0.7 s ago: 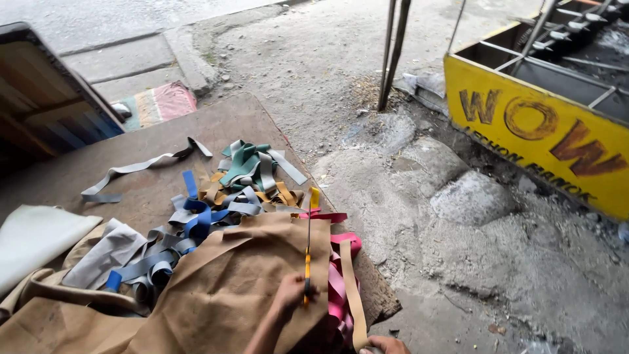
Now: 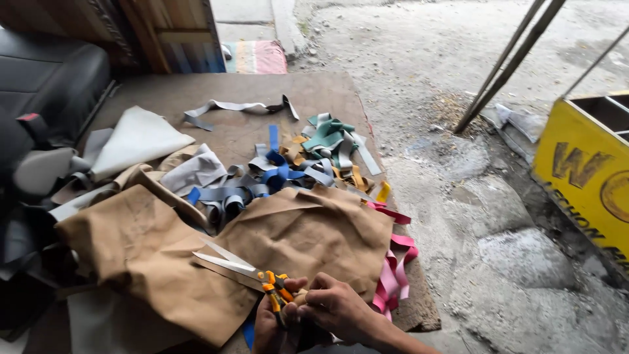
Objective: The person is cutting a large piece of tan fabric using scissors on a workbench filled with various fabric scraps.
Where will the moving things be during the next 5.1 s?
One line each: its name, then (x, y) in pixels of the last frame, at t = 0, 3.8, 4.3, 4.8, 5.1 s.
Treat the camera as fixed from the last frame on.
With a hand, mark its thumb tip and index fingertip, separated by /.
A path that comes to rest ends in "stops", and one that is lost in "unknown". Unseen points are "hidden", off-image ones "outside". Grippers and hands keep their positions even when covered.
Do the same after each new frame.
orange-handled scissors: (259, 276) hidden hidden (288, 273) (249, 215)
large tan fabric piece: (310, 239) (298, 239) (295, 178) (323, 221) (306, 154)
long tan fabric strip: (234, 274) (203, 270) stops
right hand: (300, 311)/(308, 313) (350, 244)/(344, 219) (323, 164)/(314, 133) (379, 218)/(365, 192) (365, 158)/(353, 131)

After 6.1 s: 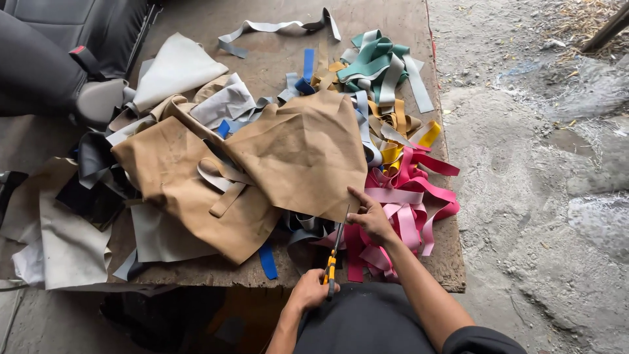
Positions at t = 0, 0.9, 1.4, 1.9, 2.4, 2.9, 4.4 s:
orange-handled scissors: (332, 259) (343, 241) (344, 234) (348, 248) (357, 239) (360, 238) (392, 232)
large tan fabric piece: (303, 155) (303, 160) (306, 164) (317, 168) (326, 172) (322, 175) (326, 182)
left hand: (337, 287)/(329, 287) (348, 269)/(345, 270) (348, 264)/(346, 267) (349, 275)/(350, 275) (355, 274)/(353, 274) (354, 269)/(353, 266) (387, 261)/(385, 258)
right hand: (346, 218)/(349, 188) (348, 232)/(360, 186) (364, 211)/(364, 188) (380, 192)/(388, 170) (379, 201)/(405, 166) (378, 217)/(405, 172) (416, 201)/(435, 171)

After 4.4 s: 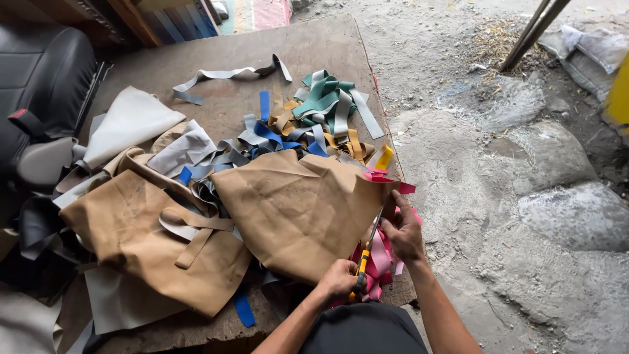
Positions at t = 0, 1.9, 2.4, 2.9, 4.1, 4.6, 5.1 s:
orange-handled scissors: (366, 254) (207, 278) (244, 312) (270, 336) (307, 316) (328, 297) (345, 281)
large tan fabric piece: (295, 214) hidden hidden hidden (303, 216) (312, 214) (313, 216)
short tan fabric offcut: (389, 205) (198, 250) stops
long tan fabric strip: hidden hidden hidden hidden (337, 284) (353, 275) (361, 278)
left hand: (365, 284)/(363, 282) (219, 294)/(220, 285) unknown

